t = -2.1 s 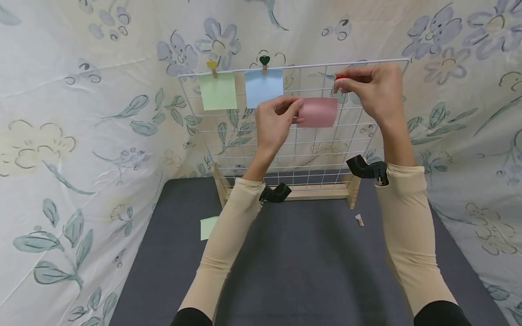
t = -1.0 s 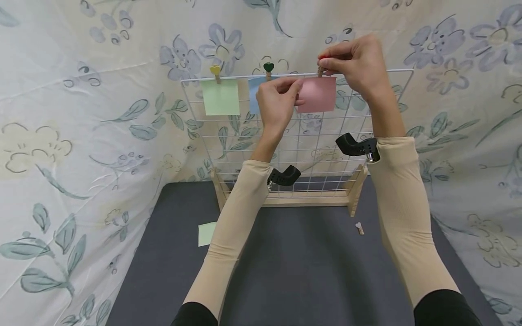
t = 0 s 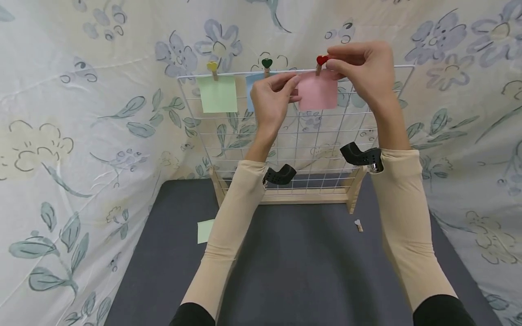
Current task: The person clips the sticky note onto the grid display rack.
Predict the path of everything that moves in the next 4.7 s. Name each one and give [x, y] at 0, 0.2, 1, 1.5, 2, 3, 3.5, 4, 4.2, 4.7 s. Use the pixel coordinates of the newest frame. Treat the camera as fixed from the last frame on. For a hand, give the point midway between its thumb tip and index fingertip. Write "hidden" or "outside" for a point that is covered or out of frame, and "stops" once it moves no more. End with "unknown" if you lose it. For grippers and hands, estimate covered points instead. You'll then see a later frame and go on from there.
light green sticky note: [206, 231] [206, 231] [206, 231] [206, 231] [206, 231] [206, 231] [206, 231] [212, 222] [212, 225] [215, 229]
left hand: [300, 74] [295, 77] [286, 110] [264, 136] [241, 156] [204, 206] [197, 223] [201, 224] [201, 224] [203, 229]
right hand: [331, 54] [344, 61] [352, 112] [354, 135] [360, 159] [363, 197] [365, 220] [358, 221] [359, 220] [361, 214]

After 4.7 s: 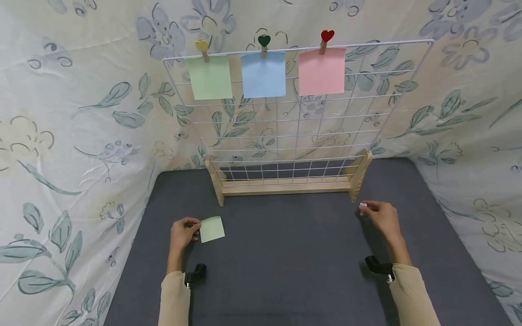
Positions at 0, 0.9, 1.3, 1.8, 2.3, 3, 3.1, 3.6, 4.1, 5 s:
light green sticky note: [212, 229] [224, 229] [232, 218] [248, 207] [264, 198] [291, 181] [295, 177] [325, 160] [345, 137] [377, 106]
pale lilac heart clothespin: [362, 208] [365, 206] [374, 194] [382, 181] [378, 173] [383, 152] [385, 146] [391, 121] [390, 98] [403, 57]
left hand: [200, 225] [214, 221] [222, 210] [236, 197] [254, 186] [279, 169] [283, 165] [309, 146] [328, 125] [358, 94]
right hand: [365, 205] [368, 201] [373, 189] [383, 176] [379, 168] [385, 146] [386, 140] [393, 113] [390, 89] [404, 45]

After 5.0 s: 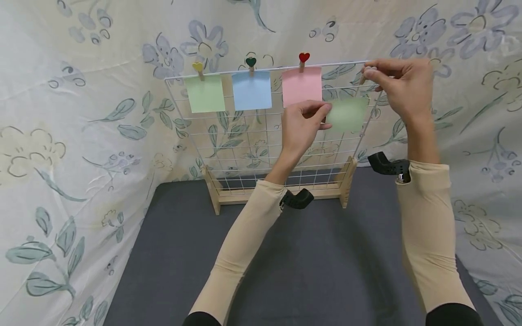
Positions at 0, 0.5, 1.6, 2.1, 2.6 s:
light green sticky note: [347, 115] [350, 87] stops
pale lilac heart clothespin: [365, 74] [363, 48] [357, 59] stops
left hand: [333, 105] [338, 76] [339, 71] [333, 75] [328, 101]
right hand: [368, 64] [367, 38] [360, 50] [376, 54] [347, 98]

